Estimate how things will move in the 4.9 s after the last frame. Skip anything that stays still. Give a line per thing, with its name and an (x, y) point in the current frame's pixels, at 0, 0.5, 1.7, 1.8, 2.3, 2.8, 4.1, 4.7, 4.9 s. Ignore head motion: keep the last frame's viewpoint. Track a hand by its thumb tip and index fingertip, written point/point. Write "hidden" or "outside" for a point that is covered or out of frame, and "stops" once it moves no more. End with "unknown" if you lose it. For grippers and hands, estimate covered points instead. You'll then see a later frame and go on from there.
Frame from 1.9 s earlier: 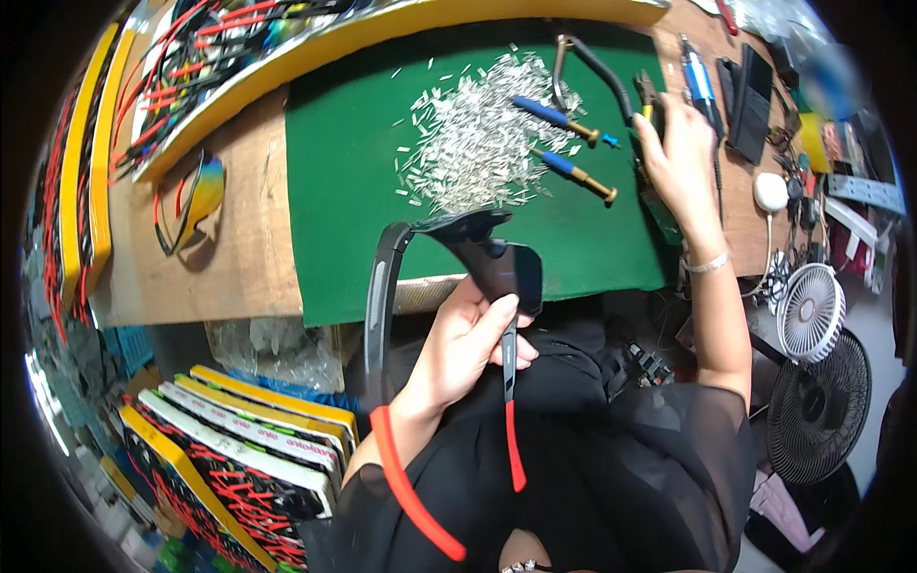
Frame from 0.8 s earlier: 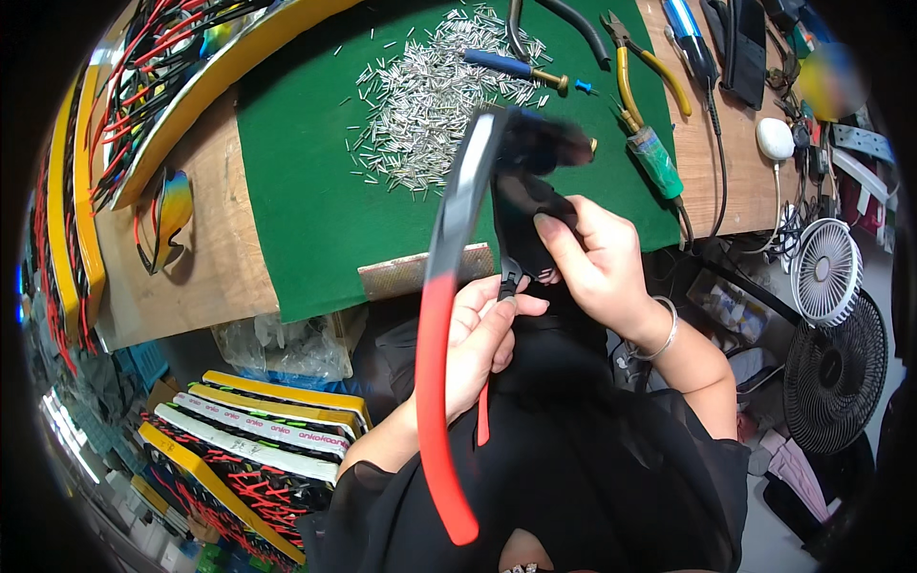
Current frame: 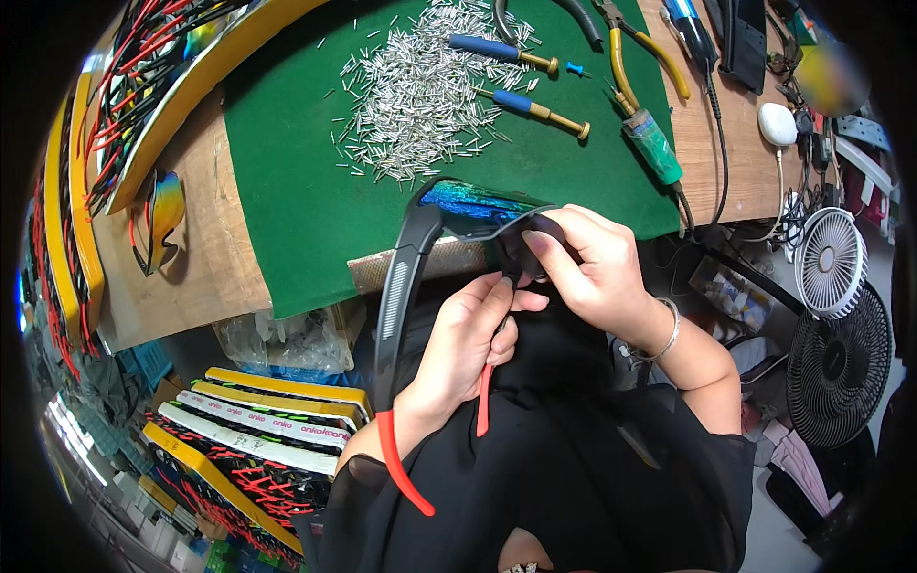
black sunglasses with blue mirrored lens and red tips: (466, 218) (438, 223) (442, 222) (438, 225) (430, 216) (432, 223) (414, 229) (424, 240) (422, 236)
green-handled tool with brass tip: (651, 146) (651, 146) (591, 183) (588, 185) (577, 191) hidden (578, 294) (557, 281) (556, 283)
left hand: (504, 278)/(525, 278) (504, 264)/(526, 283) (510, 268)/(525, 285) (505, 268)/(524, 285) (505, 266)/(525, 282) (502, 265)/(523, 284) (485, 254)/(512, 269) stops
right hand: (536, 237)/(532, 234) (532, 255)/(533, 222) (570, 201)/(567, 148) (564, 199)/(554, 155) (556, 216)/(543, 176) (595, 213)/(584, 170) (573, 310)/(532, 279) (554, 285)/(561, 269) (549, 285)/(564, 273)

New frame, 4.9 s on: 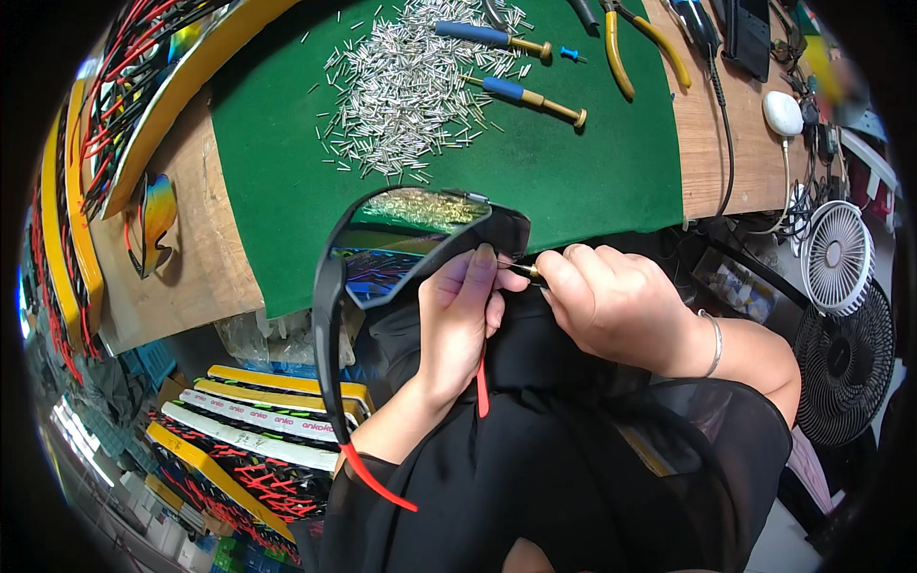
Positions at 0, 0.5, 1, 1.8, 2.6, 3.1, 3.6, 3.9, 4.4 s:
black sunglasses with blue mirrored lens and red tips: (413, 232) (434, 244) (427, 229) (385, 214) (395, 214) (194, 245) (182, 234) stops
black sunglasses with gold mirrored lens and red tips: (156, 222) (156, 222) (156, 222) (156, 222) (156, 222) (156, 222) (114, 306) (381, 269) (504, 198)
green-handled tool with brass tip: (552, 279) (546, 280) (533, 272) (662, 155) stops
left hand: (479, 246)/(509, 264) (487, 249)/(507, 259) (483, 244)/(505, 259) (487, 265)/(501, 231) (405, 225)/(376, 169) (185, 236)/(174, 230) (159, 297)/(143, 286) (404, 303)/(410, 293) (444, 245)/(469, 235)
right hand: (545, 282)/(560, 269) (537, 280)/(553, 268) (538, 280)/(546, 266) (568, 223)/(577, 149) (437, 260)/(466, 284) (478, 194)/(474, 183) (505, 200)/(493, 196) (522, 265)/(486, 267) (523, 334)/(504, 328)

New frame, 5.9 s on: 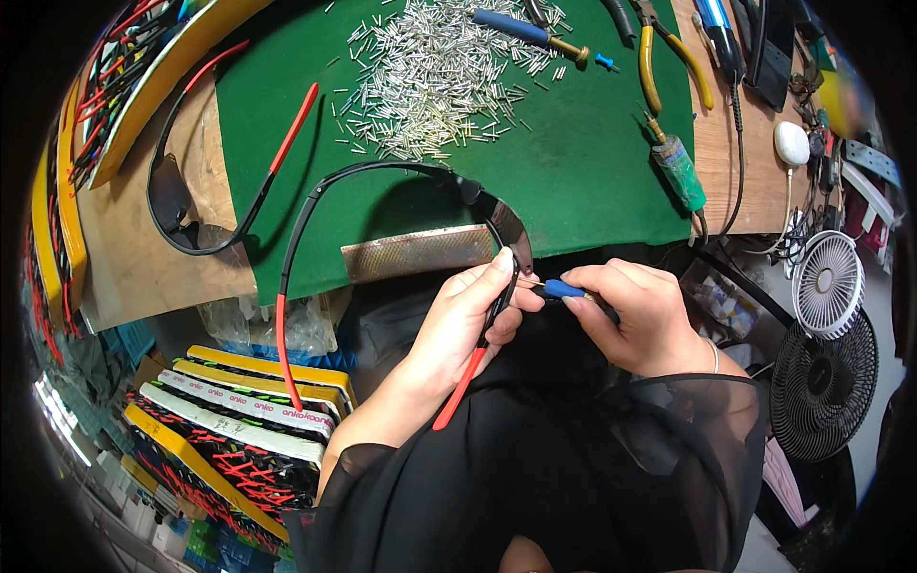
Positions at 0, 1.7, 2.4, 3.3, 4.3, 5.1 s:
black sunglasses with gold mirrored lens and red tips: (437, 193) (417, 230) (419, 236) (415, 247) (420, 259) (425, 264)
blue and brass screwdriver with short grip: (570, 292) (560, 261) (547, 264) (543, 270) (549, 258) (542, 258)
left hand: (502, 253)/(527, 278) (492, 236)/(520, 280) (490, 235)/(510, 289) (490, 241)/(507, 296) (502, 259)/(514, 292) (505, 259)/(511, 299)
right hand: (576, 301)/(577, 283) (552, 269)/(560, 280) (547, 269)/(555, 291) (560, 291)/(570, 290) (546, 268)/(550, 285) (546, 268)/(559, 291)

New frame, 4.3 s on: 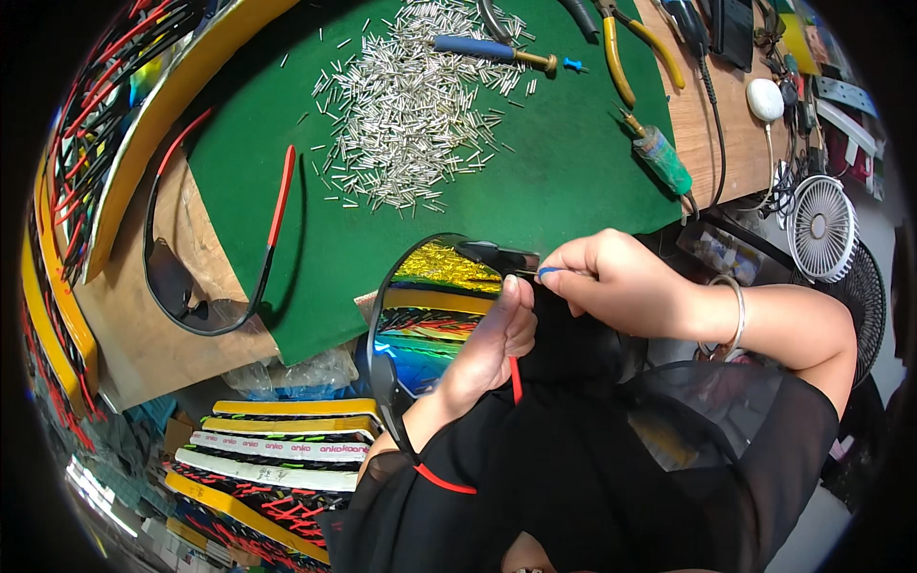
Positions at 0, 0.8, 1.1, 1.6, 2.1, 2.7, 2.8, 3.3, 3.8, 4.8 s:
black sunglasses with gold mirrored lens and red tips: (430, 294) (435, 298) (434, 295) (418, 287) (414, 262) (408, 256) (407, 255) (414, 258) stops
blue and brass screwdriver with short grip: (553, 272) (546, 273) (543, 280) (552, 273) (572, 266) (487, 136) stops
blue and brass screwdriver with long grip: (490, 50) (490, 50) (490, 50) (490, 50) (490, 50) (490, 50) (484, 52) (540, 55) (583, 289) (573, 281)
right hand: (551, 280)/(557, 294) (551, 280)/(567, 298) (564, 296)/(556, 270) (549, 285)/(555, 291) (600, 269)/(590, 252) (500, 112)/(489, 79) (508, 72)/(504, 49) (559, 86)/(549, 59) (597, 299)/(589, 278) (584, 293)/(582, 276)

